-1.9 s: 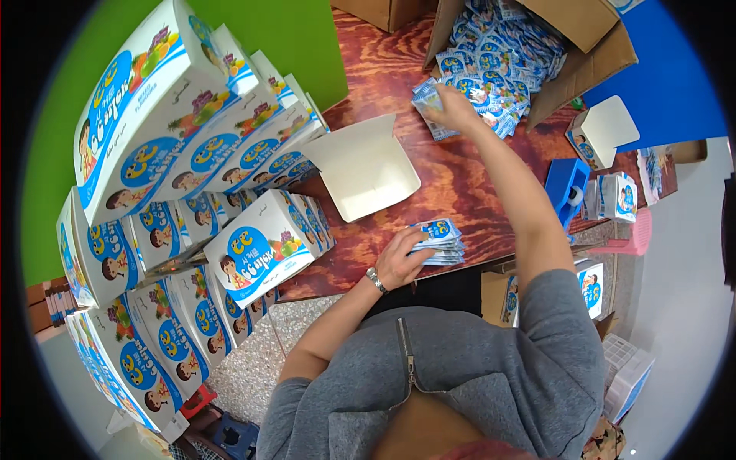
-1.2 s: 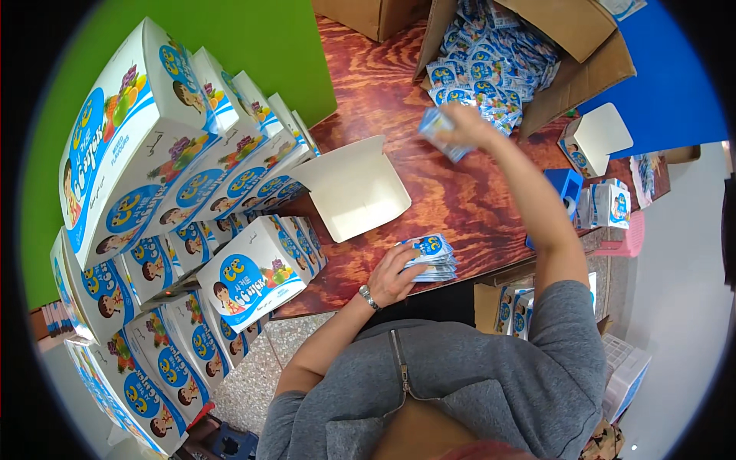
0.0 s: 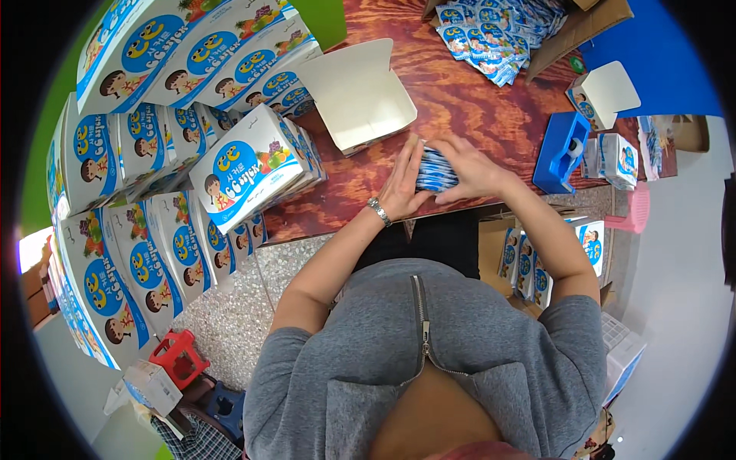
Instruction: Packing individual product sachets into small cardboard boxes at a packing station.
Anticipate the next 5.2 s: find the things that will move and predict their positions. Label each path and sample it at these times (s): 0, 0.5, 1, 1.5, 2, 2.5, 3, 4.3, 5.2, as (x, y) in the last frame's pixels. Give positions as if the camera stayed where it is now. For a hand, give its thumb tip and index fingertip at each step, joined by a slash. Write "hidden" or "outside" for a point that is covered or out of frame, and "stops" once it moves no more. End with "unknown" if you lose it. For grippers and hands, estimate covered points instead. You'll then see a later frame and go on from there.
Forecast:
white printed cardboard box: (362, 101) (362, 101) (369, 105) (370, 116) (351, 102) stops
stack of blue sachets: (436, 169) (436, 164) (387, 107) (361, 115) stops
stack of blue sachets: hidden hidden hidden hidden (451, 98) (451, 114) (455, 115) (463, 120) (432, 188)
left hand: (430, 190)/(421, 142) (394, 168)/(396, 134) (404, 168)/(408, 157) (394, 175)/(401, 159) (374, 162)/(379, 147) (438, 165)/(437, 134) (434, 168)/(431, 137) (423, 195)/(427, 177) (423, 197)/(426, 178)
right hand: (439, 192)/(429, 141) (447, 185)/(439, 133) (386, 126)/(397, 72) (438, 63)/(442, 47) (445, 138)/(440, 108) (457, 112)/(473, 94) (468, 106)/(481, 84) (457, 147)/(460, 118) (453, 156)/(460, 137)

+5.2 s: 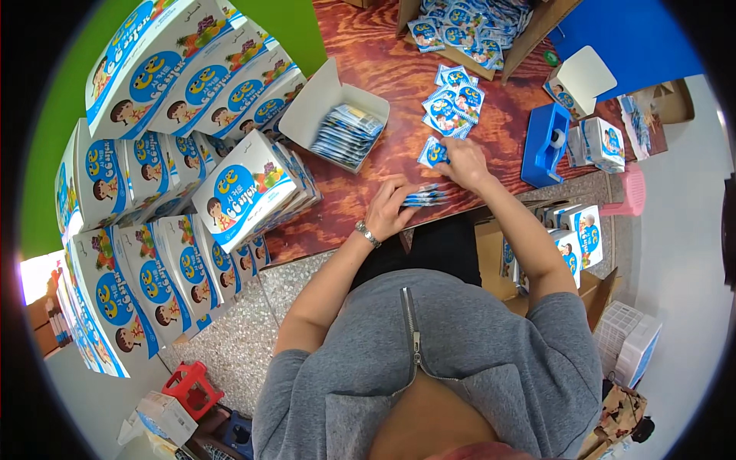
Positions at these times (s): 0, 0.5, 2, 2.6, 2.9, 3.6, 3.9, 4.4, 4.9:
stack of blue sachets: (423, 197) (425, 197) (426, 198) (425, 195) (417, 179) (427, 188) (424, 190) stops
left hand: (415, 207)/(416, 188) (417, 208)/(417, 191) (416, 209)/(418, 191) (415, 207)/(420, 188) (416, 202)/(420, 184) (419, 204)/(425, 173) (417, 207)/(423, 178) stops
right hand: (440, 165)/(445, 145) (464, 97)/(488, 89) (454, 110)/(461, 91) (439, 141)/(436, 114) (423, 176)/(407, 143) (444, 129)/(440, 120) (442, 138)/(441, 114) (451, 121)/(464, 97) (452, 98)/(455, 73)

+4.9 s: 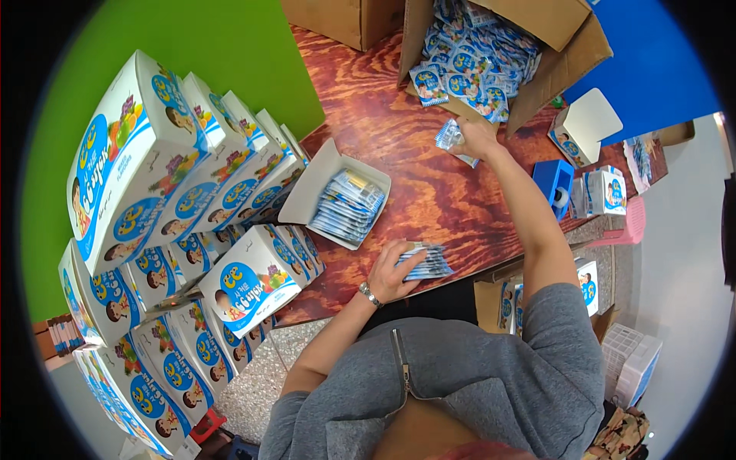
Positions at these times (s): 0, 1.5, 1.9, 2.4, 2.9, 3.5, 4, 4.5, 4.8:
white printed cardboard box: (340, 200) (340, 200) (340, 200) (340, 200) (340, 200) (340, 200) (336, 197) (365, 211) (365, 213)
stack of blue sachets: (427, 262) (430, 250) (425, 245) (428, 241) (428, 245) (410, 241) (402, 200) (362, 199) (363, 202)
left hand: (418, 276)/(424, 252) (424, 265)/(418, 231) (425, 263)/(417, 235) (423, 263)/(412, 223) (420, 266)/(412, 221) (404, 265)/(392, 232) (376, 240)/(374, 235) (399, 263)/(401, 253) (391, 258)/(387, 253)
right hand: (454, 152)/(458, 123) (417, 212)/(405, 175) (422, 228)/(413, 210) (439, 208)/(434, 209) (426, 244)/(426, 213) (428, 263)/(398, 214) (409, 236)/(410, 156) (373, 224)/(352, 162) (359, 222)/(357, 172)

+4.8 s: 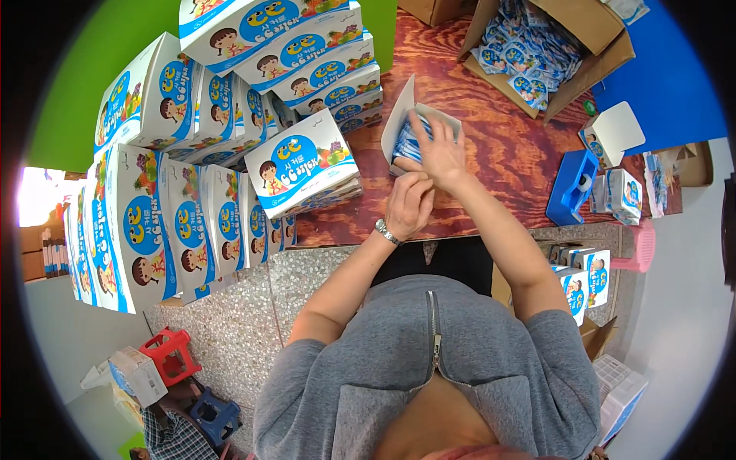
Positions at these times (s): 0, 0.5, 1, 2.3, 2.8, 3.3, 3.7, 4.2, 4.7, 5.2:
white printed cardboard box: (421, 138) (418, 136) (420, 133) (439, 180) (439, 182) (440, 185) (435, 179) (440, 178) (436, 177) (434, 178)
left hand: (431, 193)/(432, 181) (454, 180)/(448, 140) (458, 166)/(441, 126) (443, 217)/(464, 188) (430, 208)/(422, 176) (423, 210)/(432, 165) (427, 211)/(431, 163) (421, 210)/(432, 177) (420, 207)/(435, 178) (422, 211)/(433, 185)
right hand: (405, 159)/(416, 110) (421, 153)/(417, 127) (457, 122)/(453, 101) (423, 145)/(404, 157) (434, 169)/(408, 162) (439, 217)/(420, 180) (432, 208)/(422, 176) (457, 208)/(439, 183) (459, 203)/(439, 185) (457, 207)/(437, 191)

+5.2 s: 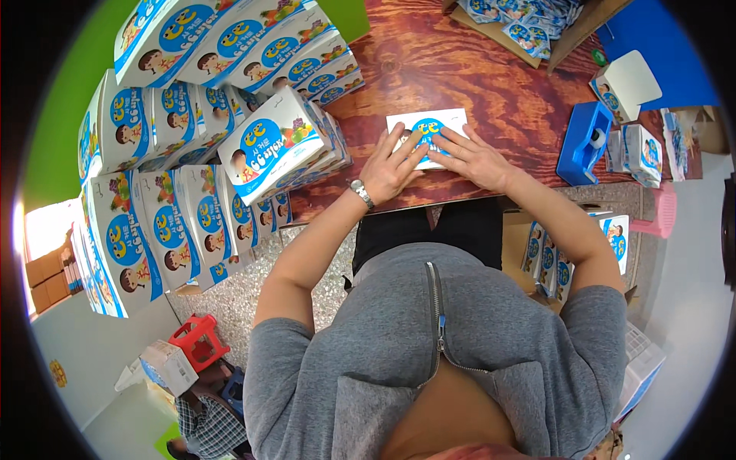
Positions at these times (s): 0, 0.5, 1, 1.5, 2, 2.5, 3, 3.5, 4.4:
white printed cardboard box: (428, 139) (429, 136) (428, 136) (429, 135) (433, 136) (433, 136) (424, 135) (519, 107) (667, 159)
strip of clear tape: hidden hidden (583, 173) (539, 186) (437, 159) (440, 158) hidden hidden hidden
left hand: (419, 175)/(427, 146) (425, 167)/(434, 160) (425, 166)/(433, 160) (428, 165)/(436, 158) (433, 165)/(437, 154) (432, 168)/(441, 156) (429, 167)/(435, 157) (423, 173)/(424, 148) (427, 174)/(436, 157)
right hand: (456, 168)/(432, 153) (584, 148)/(588, 141) (586, 171)/(582, 177) (545, 173)/(540, 179) (443, 159)/(440, 153) (442, 168)/(451, 143) (453, 165)/(419, 128) (528, 149)/(511, 81) (634, 104)/(641, 99)

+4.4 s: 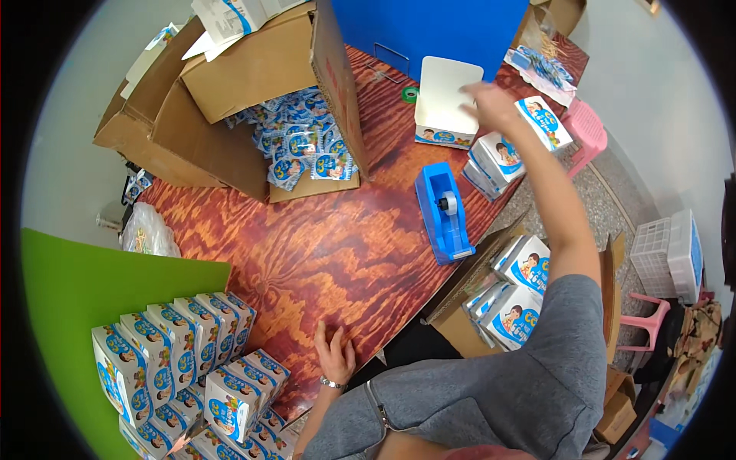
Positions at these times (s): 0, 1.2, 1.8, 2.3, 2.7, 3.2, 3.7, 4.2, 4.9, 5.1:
white printed cardboard box: (447, 108) (302, 294) (302, 317) (286, 309) (270, 307) (255, 309) (254, 315) stops
handful of blue sachets: hidden hidden hidden (281, 181) (277, 269) (292, 281) (292, 292) stops
left hand: (346, 342)/(339, 329) (317, 337)/(308, 323) (324, 351)/(320, 340) (312, 345)/(306, 333) (304, 341)/(293, 331) (296, 337)/(287, 327) (303, 344)/(293, 331) (346, 343)/(343, 333) (353, 347)/(351, 335) (356, 347)/(354, 336)
right hand: (466, 109)/(469, 94) (286, 194)/(269, 177) (282, 91)/(274, 81) (325, 162)/(298, 169) (354, 249)/(314, 253) (346, 237)/(331, 220) (345, 268)/(342, 257) (361, 288)/(356, 269) (365, 274)/(356, 261) (349, 236)/(356, 220)

